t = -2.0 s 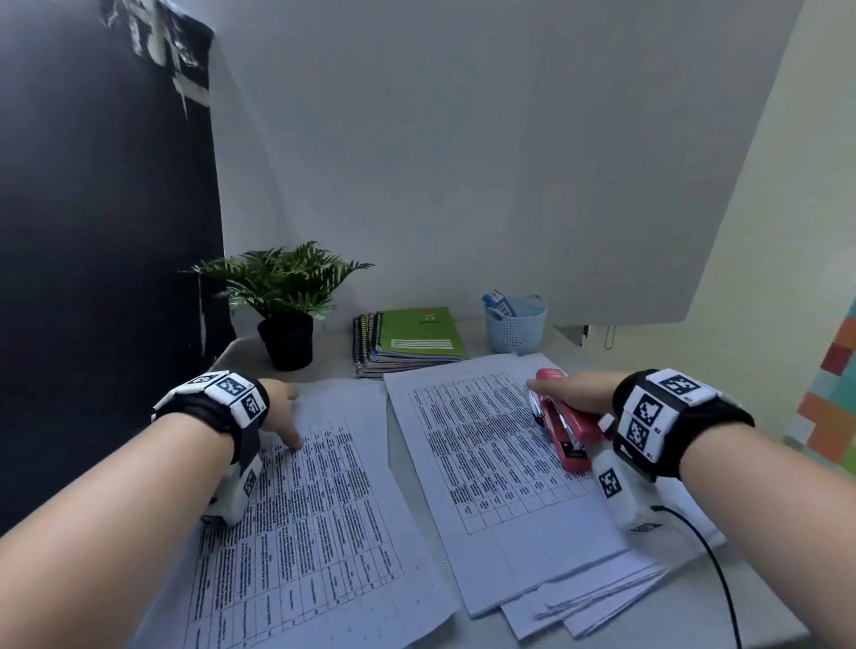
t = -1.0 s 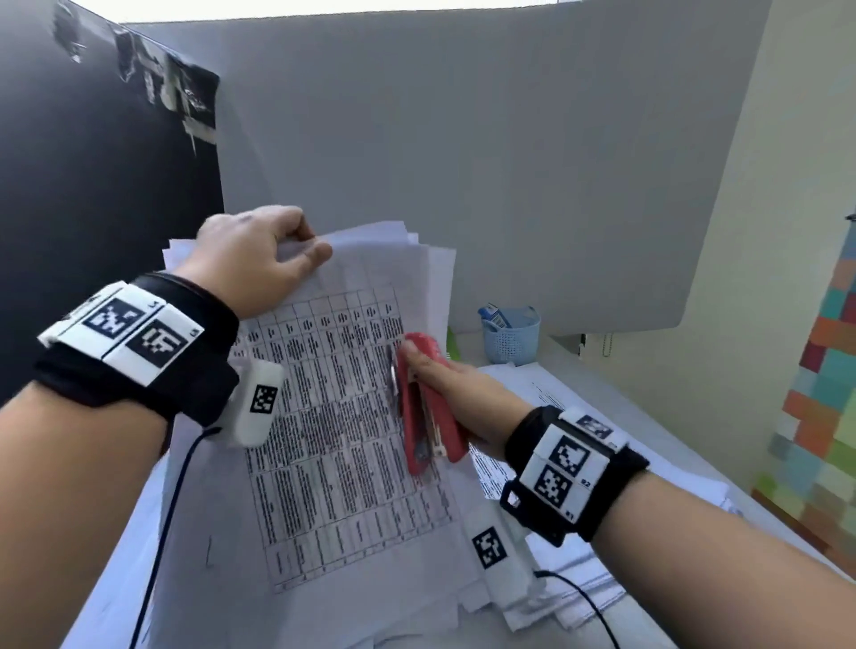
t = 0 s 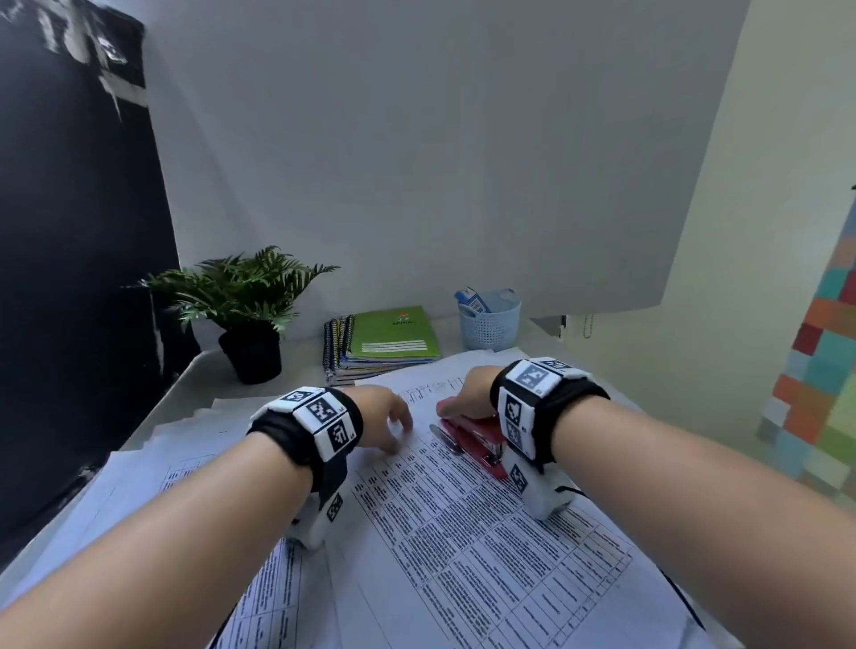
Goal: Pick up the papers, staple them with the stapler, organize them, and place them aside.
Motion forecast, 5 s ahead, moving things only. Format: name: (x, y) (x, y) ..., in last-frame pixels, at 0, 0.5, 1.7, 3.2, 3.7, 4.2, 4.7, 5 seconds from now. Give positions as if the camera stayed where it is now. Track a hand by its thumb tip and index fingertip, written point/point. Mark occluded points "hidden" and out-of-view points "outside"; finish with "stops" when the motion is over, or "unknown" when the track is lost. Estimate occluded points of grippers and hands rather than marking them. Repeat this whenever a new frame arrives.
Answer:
red stapler: (472, 438) (454, 439) (456, 430) (385, 442) (408, 449) (407, 448) (491, 429) (518, 421)
set of printed papers: (481, 535) (475, 542) (475, 539) (453, 560) (461, 559) (464, 554) (483, 537) (483, 532)
left hand: (402, 448)/(413, 424) (402, 445)/(422, 421) (399, 443)/(422, 427) (334, 471)/(376, 438) (339, 471)/(375, 435) (337, 474)/(375, 439) (355, 470)/(339, 425) (350, 447)/(345, 405)
right hand: (438, 408)/(471, 404) (445, 425)/(441, 412) (436, 406)/(457, 394) (384, 431)/(394, 416) (408, 436)/(405, 411) (387, 427)/(413, 415) (471, 416)/(484, 391) (493, 390)/(512, 380)

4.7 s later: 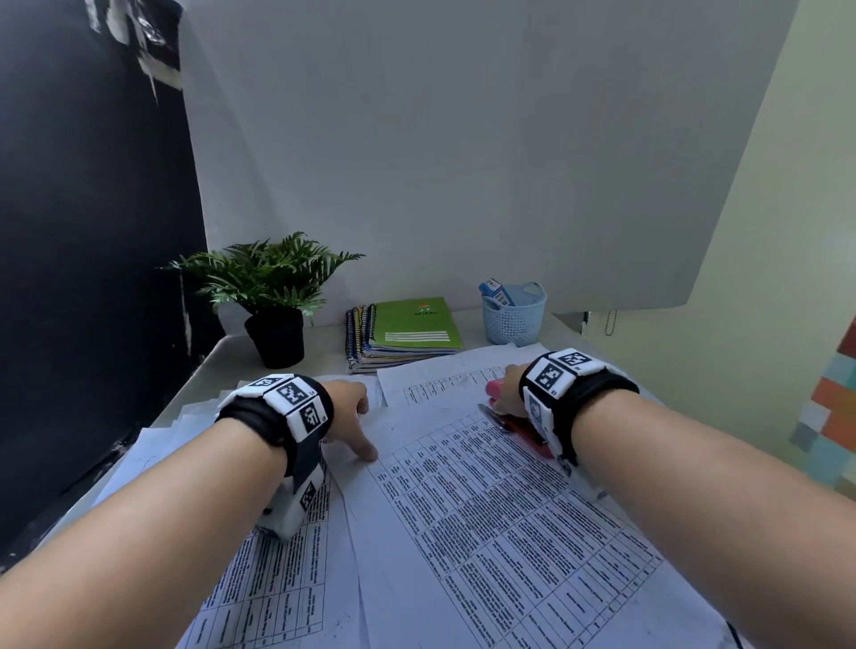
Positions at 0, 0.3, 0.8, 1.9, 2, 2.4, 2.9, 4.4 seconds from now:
red stapler: (518, 422) (545, 415) (551, 387) hidden hidden hidden hidden hidden
set of printed papers: (506, 529) (505, 524) (453, 441) (454, 398) (446, 393) (434, 388) (437, 384) hidden
left hand: (380, 456)/(363, 411) (374, 434)/(370, 392) (344, 325)/(340, 315) (409, 300)/(413, 301) (406, 304)/(411, 305) (394, 289)/(397, 302) (386, 281)/(391, 297) unknown
right hand: (495, 408)/(509, 384) (518, 384)/(536, 374) (472, 335)/(494, 320) (424, 296)/(430, 309) (415, 299)/(420, 310) (409, 301)/(407, 304) (399, 293)/(403, 300) unknown

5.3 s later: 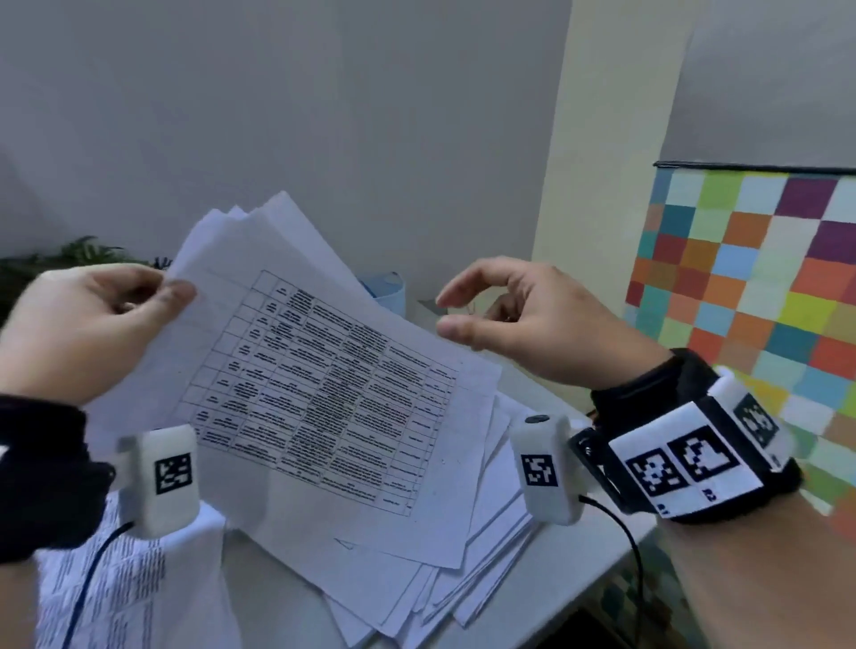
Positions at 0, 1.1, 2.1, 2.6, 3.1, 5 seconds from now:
set of printed papers: hidden (273, 373) (273, 385) (272, 383) (271, 378) (293, 382)

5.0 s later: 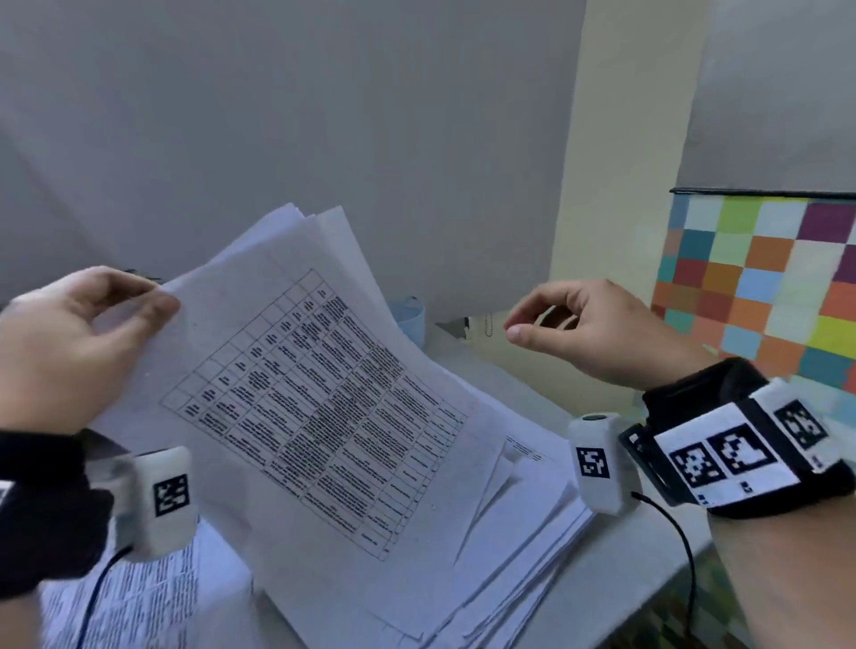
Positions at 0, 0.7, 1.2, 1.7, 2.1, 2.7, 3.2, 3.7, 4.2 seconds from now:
set of printed papers: (321, 408) (306, 316) (324, 324) (286, 297) (273, 314) (278, 376) (271, 383) (283, 381) (271, 393)
left hand: (163, 298)/(158, 293) (116, 255)/(111, 247) (242, 318)/(189, 270) (185, 218)/(204, 186) (80, 274)/outside (76, 350)/(19, 316) (104, 390)/(65, 377) (293, 266)/(296, 263) (277, 302)/(283, 293)
right hand: (507, 329)/(507, 331) (358, 254)/(363, 246) (358, 243)/(418, 218) (342, 219)/(394, 92) (393, 247)/(406, 236) (384, 289)/(427, 259) (387, 326)/(386, 314) (345, 331)/(348, 312) (418, 415)/(435, 390)

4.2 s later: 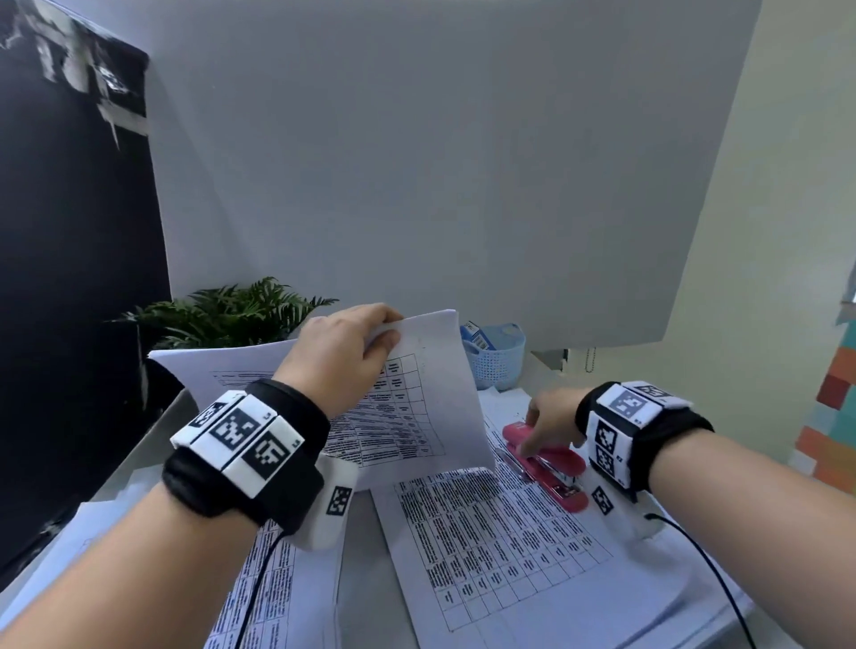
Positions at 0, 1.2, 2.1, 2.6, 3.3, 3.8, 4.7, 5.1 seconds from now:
red stapler: (546, 467) (533, 325) (647, 311) (585, 415) (550, 494) (535, 493) (493, 597) (556, 495)
set of printed papers: (374, 408) (368, 450) (361, 352) (410, 411) (412, 450) stops
set of printed papers: (274, 589) (274, 589) (274, 589) (274, 589) (203, 627) (204, 628) (321, 561) (475, 599)
left hand: (395, 327)/(400, 318) (420, 352)/(429, 346) (298, 278)/(289, 279) (284, 287)/(277, 315) (232, 513)/(234, 449) (234, 471)/(240, 453) (286, 239)/(272, 253) (366, 422)/(380, 417)
right hand: (514, 456)/(533, 430) (511, 271)/(491, 290) (630, 246)/(604, 258) (529, 322)/(512, 346) (502, 445)/(526, 474) (496, 429)/(527, 455) (414, 422)/(398, 447) (474, 406)/(505, 449)

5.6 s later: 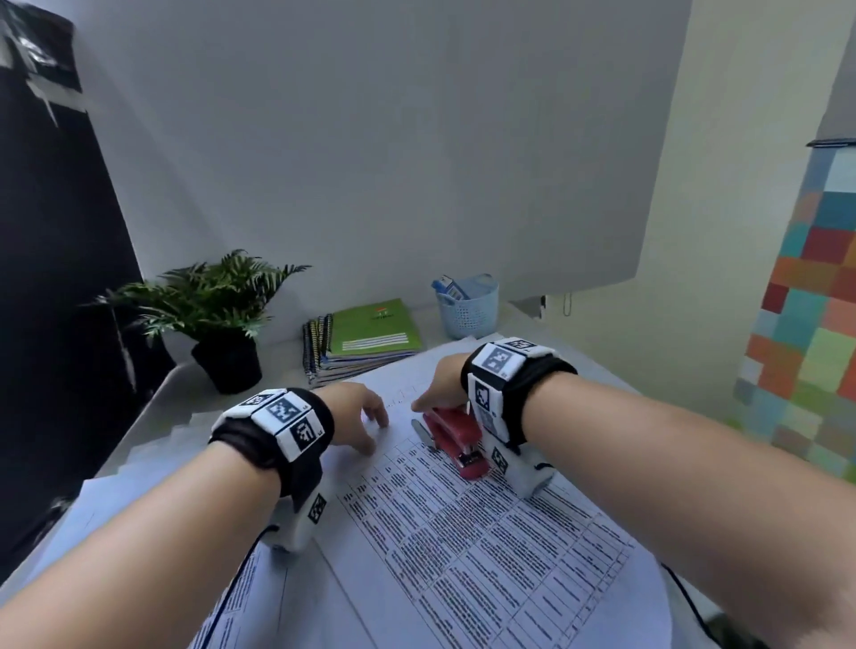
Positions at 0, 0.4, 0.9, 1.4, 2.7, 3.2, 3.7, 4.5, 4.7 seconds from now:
red stapler: (453, 439) (449, 445) (440, 439) (441, 431) (378, 457) (391, 457) (396, 456) (524, 419) (514, 394)
set of printed papers: (468, 535) (466, 544) (464, 549) (473, 548) (456, 566) (465, 569) (467, 568) (457, 521) (419, 469)
left hand: (375, 449)/(388, 425) (374, 455)/(401, 423) (369, 452)/(403, 423) (374, 451)/(404, 421) (329, 484)/(349, 465) (329, 484)/(348, 472) (332, 481)/(347, 472) (332, 414)/(330, 384) (315, 345)/(304, 337)
right hand: (409, 407)/(445, 404) (433, 411)/(437, 397) (422, 426)/(421, 411) (417, 397)/(434, 387) (368, 452)/(367, 432) (363, 432)/(372, 415) (364, 438)/(382, 417) (492, 375)/(506, 361) (444, 347)/(474, 321)

